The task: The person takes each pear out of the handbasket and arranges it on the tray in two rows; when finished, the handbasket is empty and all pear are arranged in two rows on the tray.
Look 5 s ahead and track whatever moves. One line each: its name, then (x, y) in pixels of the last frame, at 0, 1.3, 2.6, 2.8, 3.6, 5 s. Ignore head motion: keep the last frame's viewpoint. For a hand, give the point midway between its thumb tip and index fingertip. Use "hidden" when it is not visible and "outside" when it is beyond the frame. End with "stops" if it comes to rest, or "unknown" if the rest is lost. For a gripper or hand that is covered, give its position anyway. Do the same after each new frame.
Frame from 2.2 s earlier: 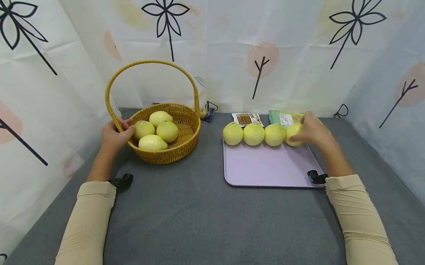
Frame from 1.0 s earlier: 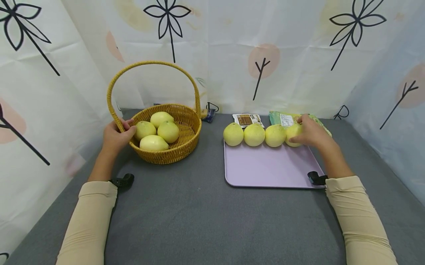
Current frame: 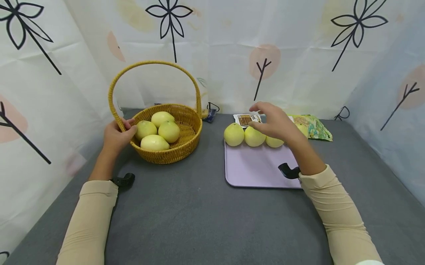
yellow-green pear: (169, 132) (168, 131) (169, 131) (169, 130) (172, 129) (227, 140)
right hand: (249, 118) (167, 127) (168, 127) (168, 126) (172, 126) (229, 139)

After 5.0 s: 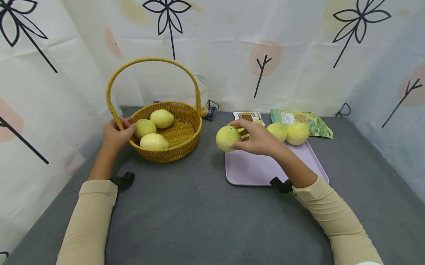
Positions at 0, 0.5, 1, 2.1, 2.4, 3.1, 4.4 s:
yellow-green pear: (228, 138) (234, 148) stops
right hand: (229, 137) (234, 146) (236, 147) (237, 146) (237, 146) (194, 140) (151, 135)

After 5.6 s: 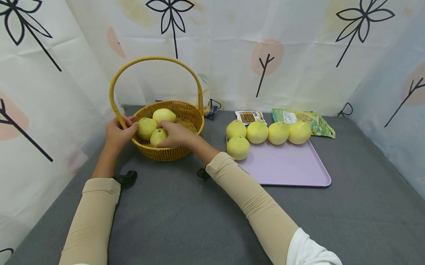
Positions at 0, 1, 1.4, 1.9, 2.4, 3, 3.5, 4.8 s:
yellow-green pear: (160, 138) (160, 134) (159, 131) (165, 125) (179, 125) (190, 134) (212, 139) (262, 147)
right hand: (154, 137) (156, 134) (155, 130) (162, 123) (175, 122) (188, 132) (208, 136) (260, 148)

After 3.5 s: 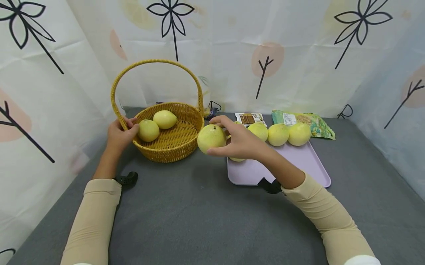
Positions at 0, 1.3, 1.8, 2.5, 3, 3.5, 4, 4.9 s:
yellow-green pear: (212, 140) (261, 149) stops
right hand: (208, 137) (260, 149) (258, 150) (259, 149) (260, 149) (260, 148) (225, 131) (157, 125)

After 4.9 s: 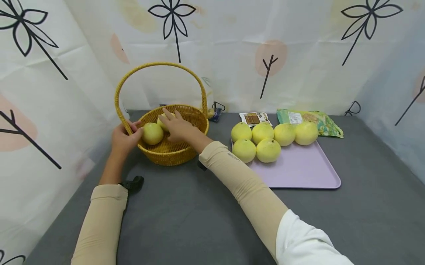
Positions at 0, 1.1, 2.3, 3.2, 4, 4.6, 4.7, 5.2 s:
yellow-green pear: (166, 121) (180, 125) (169, 138) (170, 131) (173, 129) (176, 136) (178, 140) (207, 157)
right hand: (161, 128) (175, 123) (164, 139) (164, 130) (166, 126) (169, 133) (171, 137) (200, 156)

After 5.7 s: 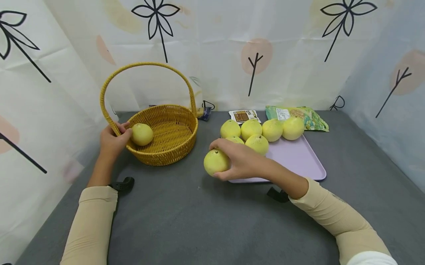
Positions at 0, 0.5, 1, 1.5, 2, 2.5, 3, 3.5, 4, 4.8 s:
yellow-green pear: (217, 163) (259, 139) (276, 132) (280, 141) (280, 146) stops
right hand: (212, 162) (255, 138) (275, 131) (274, 141) (273, 145) (273, 145) (281, 140) (279, 130) (237, 129) (159, 132)

